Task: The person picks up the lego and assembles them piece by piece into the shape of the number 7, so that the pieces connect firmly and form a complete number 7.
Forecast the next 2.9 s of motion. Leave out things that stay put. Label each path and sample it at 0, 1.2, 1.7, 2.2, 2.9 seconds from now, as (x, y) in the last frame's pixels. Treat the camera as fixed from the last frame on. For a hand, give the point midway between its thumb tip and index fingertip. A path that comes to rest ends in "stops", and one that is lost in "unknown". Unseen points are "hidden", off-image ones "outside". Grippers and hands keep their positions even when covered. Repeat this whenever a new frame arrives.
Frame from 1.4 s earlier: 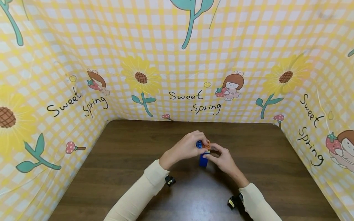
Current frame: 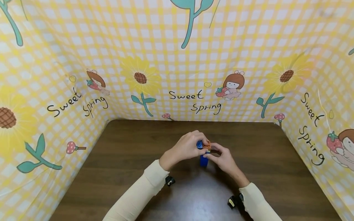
left hand: (201, 148) (184, 144) (182, 139) stops

